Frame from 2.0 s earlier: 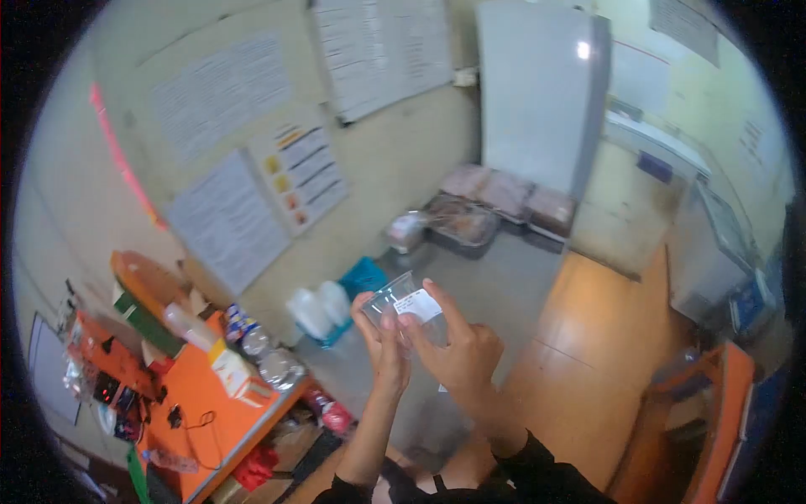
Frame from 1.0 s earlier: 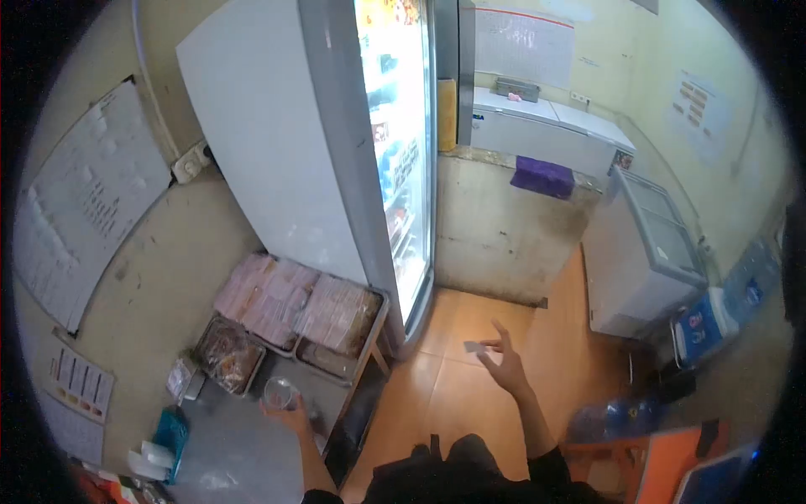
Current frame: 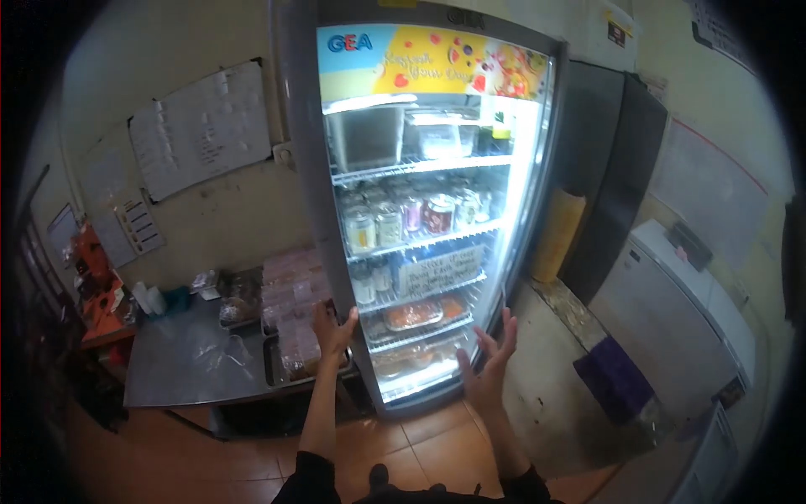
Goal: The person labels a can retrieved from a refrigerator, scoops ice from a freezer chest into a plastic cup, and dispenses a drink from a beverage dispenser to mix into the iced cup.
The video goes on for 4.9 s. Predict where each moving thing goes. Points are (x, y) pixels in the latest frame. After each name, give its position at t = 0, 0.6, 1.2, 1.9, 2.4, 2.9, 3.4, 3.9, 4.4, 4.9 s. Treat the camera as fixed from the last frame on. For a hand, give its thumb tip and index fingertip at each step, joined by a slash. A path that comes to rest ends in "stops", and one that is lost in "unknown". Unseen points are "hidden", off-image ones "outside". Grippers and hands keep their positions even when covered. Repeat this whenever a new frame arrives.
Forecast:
white label strip: hidden hidden hidden hidden hidden hidden hidden (340, 376) (398, 375) (407, 357)
glass refrigerator door: (428, 227) (422, 246) (529, 226) (641, 245) (634, 239) (611, 224) (422, 231) (423, 245) stops
silver drink can: hidden hidden hidden hidden (352, 202) (339, 234) (280, 371) (330, 412) (353, 399) (377, 395)
left hand: (354, 313)/(330, 304) (358, 303)/(329, 288) (385, 201)/(378, 202) (370, 179)/(354, 163) (373, 202)/(344, 193) (354, 251)/(325, 238) (262, 385)/(285, 361) (309, 427)/(341, 391) (311, 409)/(336, 361) (342, 394)/(357, 374)
right hand: (459, 353)/(514, 319) (430, 343)/(490, 310) (436, 402)/(566, 398) (554, 414)/(644, 426) (530, 420)/(618, 407) (498, 413)/(580, 419) (388, 386)/(477, 355) (338, 431)/(360, 393) (383, 411)/(426, 391) (397, 396)/(447, 365)

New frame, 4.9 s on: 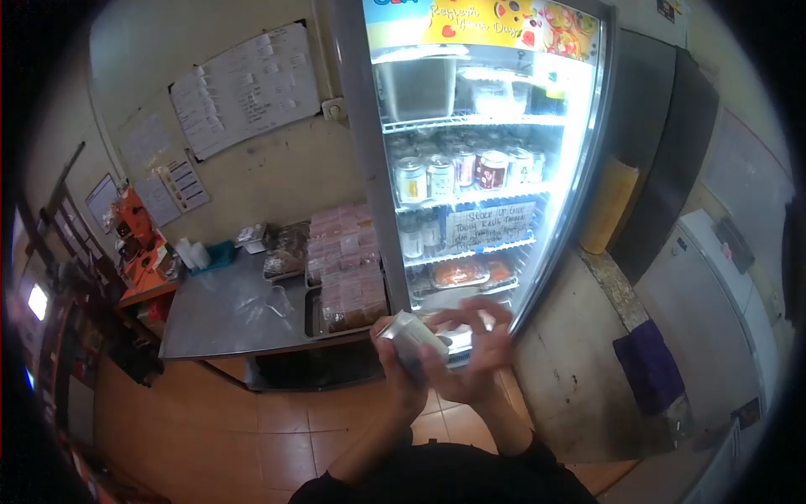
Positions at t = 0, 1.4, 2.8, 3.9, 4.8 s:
white label strip: (451, 300) (447, 336) (421, 329) (400, 333) (402, 348)
silver drink can: (414, 345) (425, 347) (414, 329) (394, 335) (399, 342)
left hand: (378, 341)/(397, 322) (413, 358)/(396, 339) (370, 333)/(389, 318) (369, 347)/(369, 321) (361, 340)/(375, 322)
right hand: (435, 344)/(491, 310) (415, 357)/(462, 340) (401, 354)/(411, 333) (403, 334)/(413, 304) (425, 328)/(421, 318)

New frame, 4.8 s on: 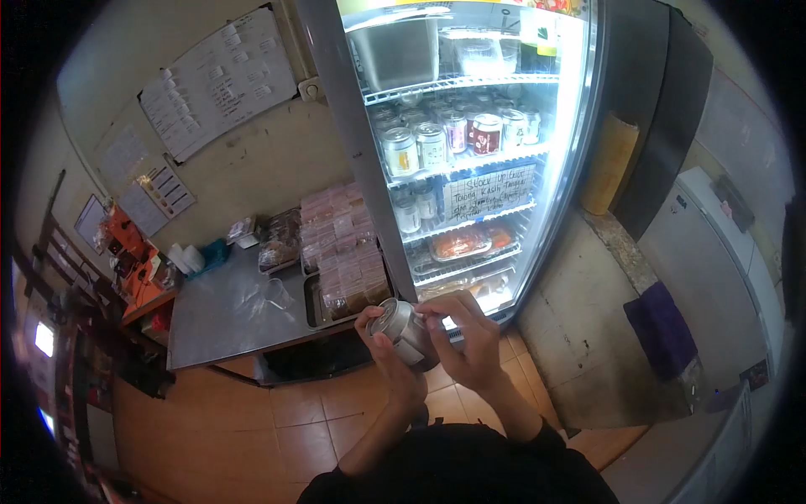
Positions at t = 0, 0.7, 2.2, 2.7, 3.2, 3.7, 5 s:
clear plastic cup: (278, 294) (278, 294) hidden hidden (280, 304) hidden (743, 299)
white label strip: (411, 340) (426, 346) hidden hidden hidden hidden hidden
silver drink can: (407, 334) (431, 337) hidden hidden hidden hidden hidden
left hand: (365, 335)/(378, 312) (401, 315)/(415, 306) (307, 280)/(294, 262) (312, 303)/(304, 291) (292, 303)/(283, 293) (335, 246)/(317, 234) (748, 308)/(740, 295)
right hand: (435, 316)/(428, 307) (453, 330)/(460, 329) (637, 446)/(639, 451) outside (590, 463)/(588, 466) outside (744, 422)/(747, 420)

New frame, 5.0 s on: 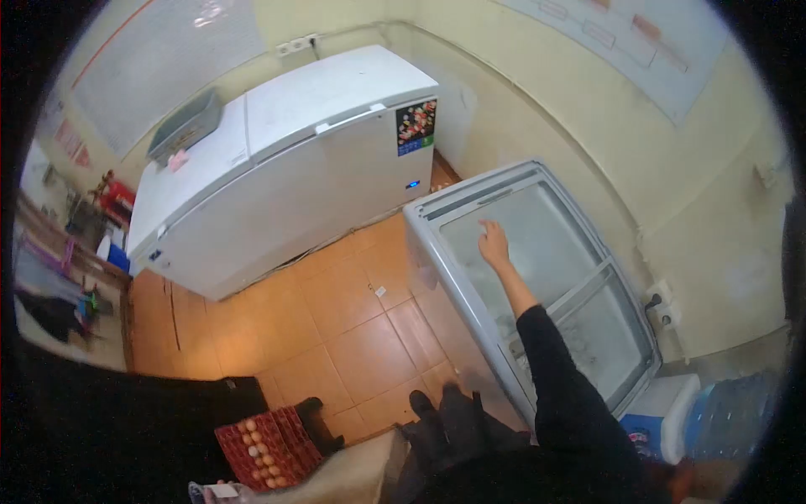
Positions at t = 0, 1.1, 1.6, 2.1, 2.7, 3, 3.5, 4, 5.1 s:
clear plastic cup: (217, 493) (474, 202) (483, 257) (481, 254) (474, 261) (470, 265) (475, 247) (486, 257) (484, 248)
sliding glass freezer lid: (523, 246) (593, 316) stops
metal ice scoop: hidden (483, 222) (483, 222) (475, 238) (522, 189) (483, 228) (500, 204) (492, 228) (492, 238)
translucent plastic ice bag: hidden (500, 252) (494, 263) (494, 263) (485, 254) (483, 258) (487, 251) (484, 262) (485, 269)
left hand: (229, 497)/(212, 482) (477, 211)/(481, 200) (484, 262)/(479, 264) (485, 257)/(476, 262) (464, 260)/(462, 255) (464, 260)/(458, 255) (471, 245)/(463, 247) (481, 256)/(476, 259) (477, 245)/(473, 250)
right hand: (482, 235)/(481, 222) (502, 257)/(504, 255) (479, 243)/(481, 245) (467, 257)/(467, 265) (525, 227)/(523, 217) (477, 257)/(477, 248) (498, 229)/(498, 224) (487, 253)/(488, 248) (492, 250)/(492, 254)

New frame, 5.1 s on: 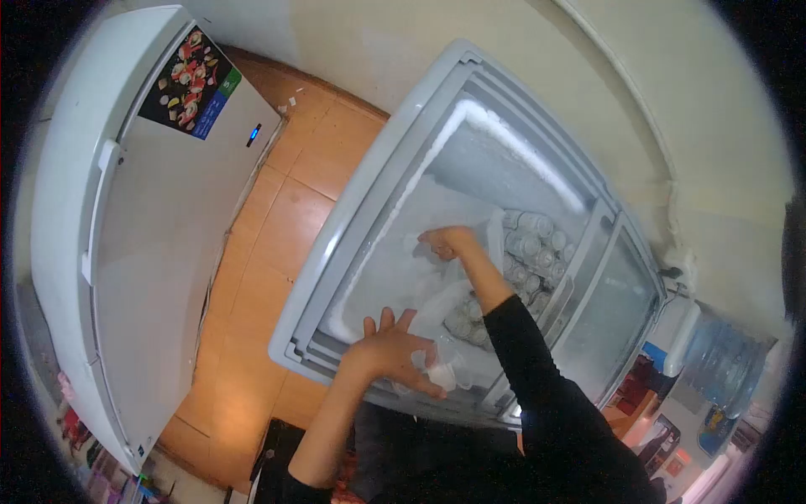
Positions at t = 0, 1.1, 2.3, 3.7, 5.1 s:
clear plastic cup: (443, 370) (440, 362) (446, 361) (433, 357) (421, 348)
metal ice scoop: (427, 248) (424, 248) (425, 230) (435, 233) (419, 268)
left hand: (436, 400)/(422, 362) (439, 395)/(442, 349) (439, 390)/(423, 356) (428, 388)/(413, 351) (430, 373)/(404, 338)
right hand: (428, 235)/(429, 236) (411, 247)/(416, 249) (426, 248)/(428, 238) (433, 249)/(432, 237) (419, 268)/(419, 248)

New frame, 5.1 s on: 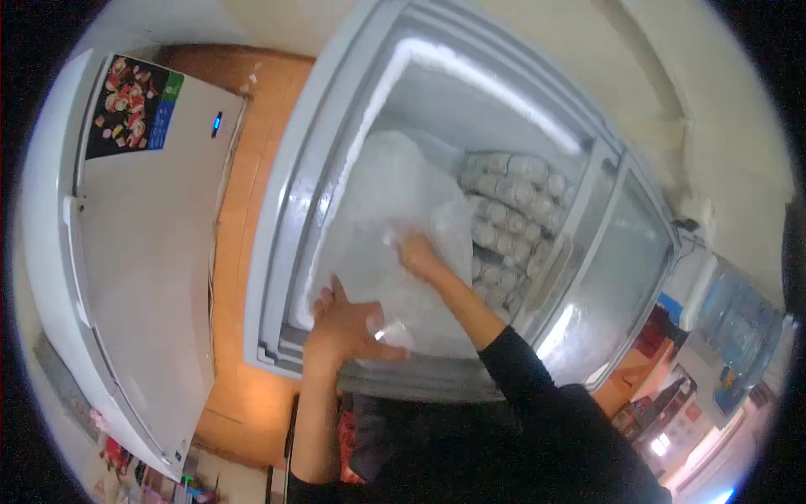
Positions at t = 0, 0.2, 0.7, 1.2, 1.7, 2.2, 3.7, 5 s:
clear plastic cup: (395, 334) (386, 311) (400, 325) (409, 336) (404, 338) (404, 339) (408, 330) hidden
metal ice scoop: (394, 237) (388, 239) (387, 221) (386, 248) (391, 204) (406, 226) (387, 223) (385, 223)
left hand: (405, 364)/(379, 323) (400, 348)/(369, 310) (409, 355)/(380, 314) (417, 366)/(390, 324) (413, 372)/(387, 326) (413, 370)/(390, 320) (408, 363)/(386, 325) (361, 327)/(378, 312)
right hand: (400, 233)/(397, 210) (391, 233)/(391, 211) (390, 227)/(383, 208) (392, 245)/(387, 226) (400, 211)/(398, 192) (395, 220)/(394, 197) (397, 232)/(394, 211) (409, 239)/(385, 216)

